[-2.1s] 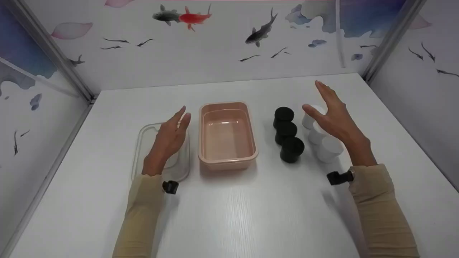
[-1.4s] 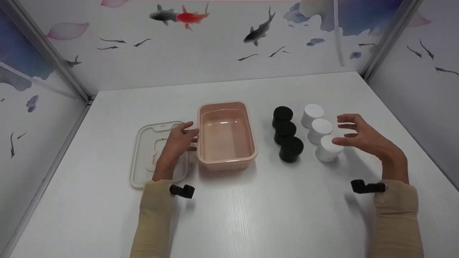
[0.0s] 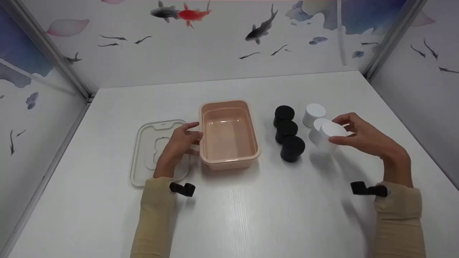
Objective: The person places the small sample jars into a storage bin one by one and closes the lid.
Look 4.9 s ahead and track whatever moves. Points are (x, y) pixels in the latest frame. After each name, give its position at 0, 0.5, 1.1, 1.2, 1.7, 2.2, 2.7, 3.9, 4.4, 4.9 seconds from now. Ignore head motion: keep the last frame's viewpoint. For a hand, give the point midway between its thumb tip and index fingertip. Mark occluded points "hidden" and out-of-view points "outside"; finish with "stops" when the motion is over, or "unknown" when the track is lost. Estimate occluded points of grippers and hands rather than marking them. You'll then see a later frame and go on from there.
small white jar: (330, 135) (317, 121) (291, 112) (287, 110) (266, 109) (251, 106) (239, 107) (213, 113) (213, 116) (213, 119)
right hand: (334, 132) (319, 117) (293, 107) (288, 105) (267, 106) (253, 103) (239, 104) (215, 111) (215, 116) (215, 117)

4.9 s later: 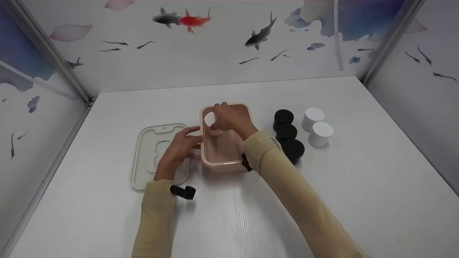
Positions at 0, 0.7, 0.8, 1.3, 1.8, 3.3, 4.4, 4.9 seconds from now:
right hand: (215, 121) (214, 125) (214, 125) (217, 121) (224, 108) (317, 109) (329, 128) (326, 134)

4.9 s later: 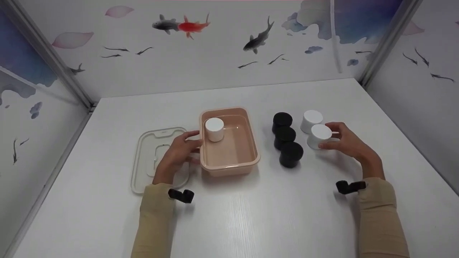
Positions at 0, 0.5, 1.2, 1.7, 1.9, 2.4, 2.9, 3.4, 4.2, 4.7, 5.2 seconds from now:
small white jar: (319, 136) (318, 137) (317, 128) (314, 119) (308, 116) (293, 113) (274, 113) (252, 119) (229, 132) (224, 135) (220, 137)
right hand: (325, 136) (321, 135) (321, 125) (317, 116) (312, 112) (296, 110) (276, 110) (255, 117) (225, 129) (225, 135) (223, 137)

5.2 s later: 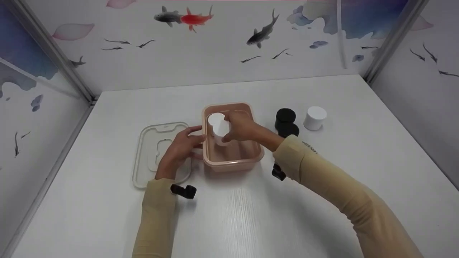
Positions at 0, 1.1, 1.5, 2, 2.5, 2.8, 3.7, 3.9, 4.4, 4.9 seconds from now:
right hand: (225, 132) (221, 133) (228, 126) (253, 118) (289, 106) (304, 102) (324, 103) (324, 107) (322, 114) (319, 115)

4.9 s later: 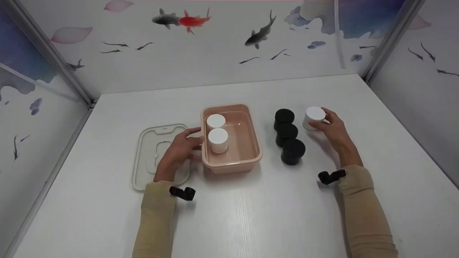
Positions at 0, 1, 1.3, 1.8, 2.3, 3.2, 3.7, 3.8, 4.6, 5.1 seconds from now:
small white jar: (313, 118) (314, 105) (307, 102) (292, 104) (271, 115) (239, 138) (231, 143) (230, 145) (221, 152) (219, 154)
right hand: (318, 115) (318, 103) (311, 99) (295, 102) (274, 113) (240, 137) (233, 144) (233, 144) (222, 152) (220, 156)

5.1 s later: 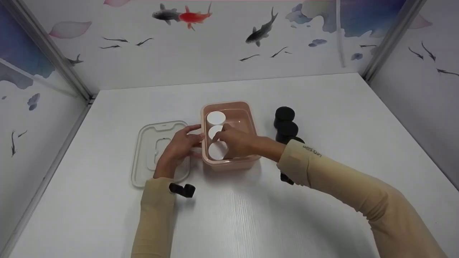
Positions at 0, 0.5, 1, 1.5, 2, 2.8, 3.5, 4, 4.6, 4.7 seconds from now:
small black jar: (296, 142) (296, 142) (296, 142) (296, 142) (296, 142) (296, 148) (294, 150) (285, 143) (268, 126) (265, 124)
right hand: (220, 153) (224, 149) (239, 139) (263, 137) (282, 142) (296, 144) (294, 148) (283, 144) (266, 125) (263, 123)

